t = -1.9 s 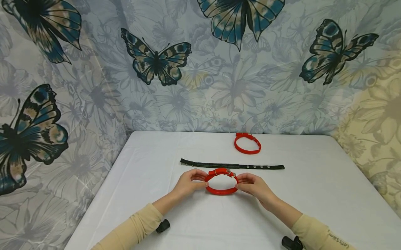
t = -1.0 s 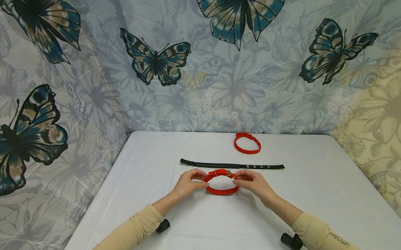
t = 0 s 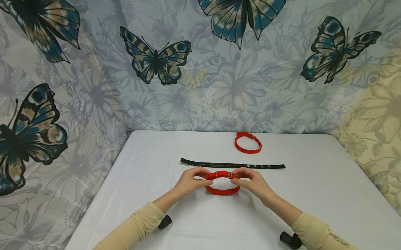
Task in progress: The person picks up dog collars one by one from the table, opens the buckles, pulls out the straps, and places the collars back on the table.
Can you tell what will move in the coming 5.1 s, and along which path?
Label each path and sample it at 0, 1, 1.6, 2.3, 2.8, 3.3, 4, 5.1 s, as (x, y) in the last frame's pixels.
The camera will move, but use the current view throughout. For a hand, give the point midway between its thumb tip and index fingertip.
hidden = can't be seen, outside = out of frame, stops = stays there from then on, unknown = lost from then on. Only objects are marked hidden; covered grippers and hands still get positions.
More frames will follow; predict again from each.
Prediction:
left hand: (218, 178) (223, 178) stops
right hand: (237, 177) (236, 179) (232, 178) (232, 179) (231, 177) (230, 178) stops

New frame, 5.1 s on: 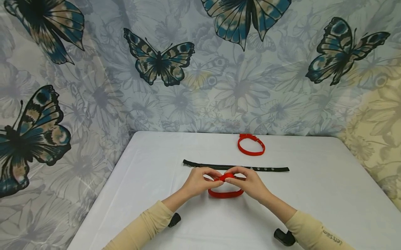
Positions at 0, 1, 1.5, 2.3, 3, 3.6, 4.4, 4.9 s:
red dog collar: (226, 186) (224, 189) (222, 190) (218, 193) (217, 194) (218, 194) (219, 196) (223, 198)
right hand: (231, 179) (234, 167) (236, 163) (236, 165) (234, 166) (233, 167) (235, 186) (234, 183)

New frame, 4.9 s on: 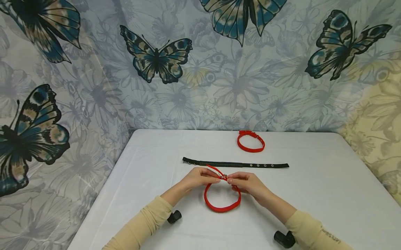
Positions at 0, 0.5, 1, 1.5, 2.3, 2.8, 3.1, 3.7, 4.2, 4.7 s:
red dog collar: (222, 194) (223, 195) (223, 195) (224, 196) (226, 196) (227, 197) (227, 196) (228, 197) (229, 199) (229, 201)
left hand: (225, 180) (222, 180) (221, 180) (222, 180) (222, 180) (222, 180) (220, 180) (222, 180) (221, 179) (214, 178)
right hand: (233, 180) (235, 180) (235, 181) (233, 179) (233, 178) (233, 177) (235, 178) (233, 177) (236, 180) (245, 177)

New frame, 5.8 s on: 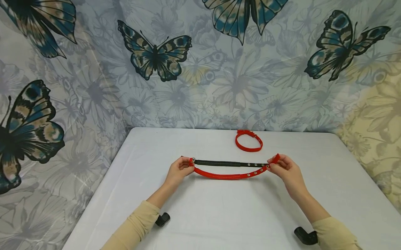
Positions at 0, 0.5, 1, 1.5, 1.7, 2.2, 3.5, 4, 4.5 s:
left hand: (199, 165) (197, 168) (190, 170) (187, 172) (187, 174) (187, 175) (239, 155) (242, 147) (244, 142)
right hand: (277, 162) (283, 167) (288, 177) (288, 183) (288, 183) (288, 183) (272, 156) (274, 148) (272, 147)

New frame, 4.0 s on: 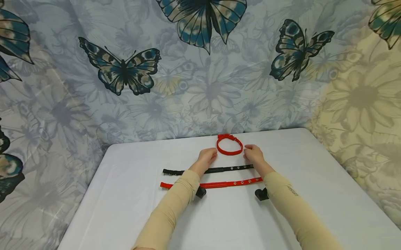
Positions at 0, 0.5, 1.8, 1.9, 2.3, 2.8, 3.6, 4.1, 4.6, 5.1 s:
red dog collar: (230, 144) (229, 144) (213, 156) (211, 158) (205, 168) (204, 180) (203, 192) stops
left hand: (222, 151) (223, 146) (206, 159) (203, 161) (197, 173) (195, 185) (194, 197) stops
right hand: (252, 148) (250, 147) (232, 156) (230, 158) (225, 169) (224, 181) (223, 195) stops

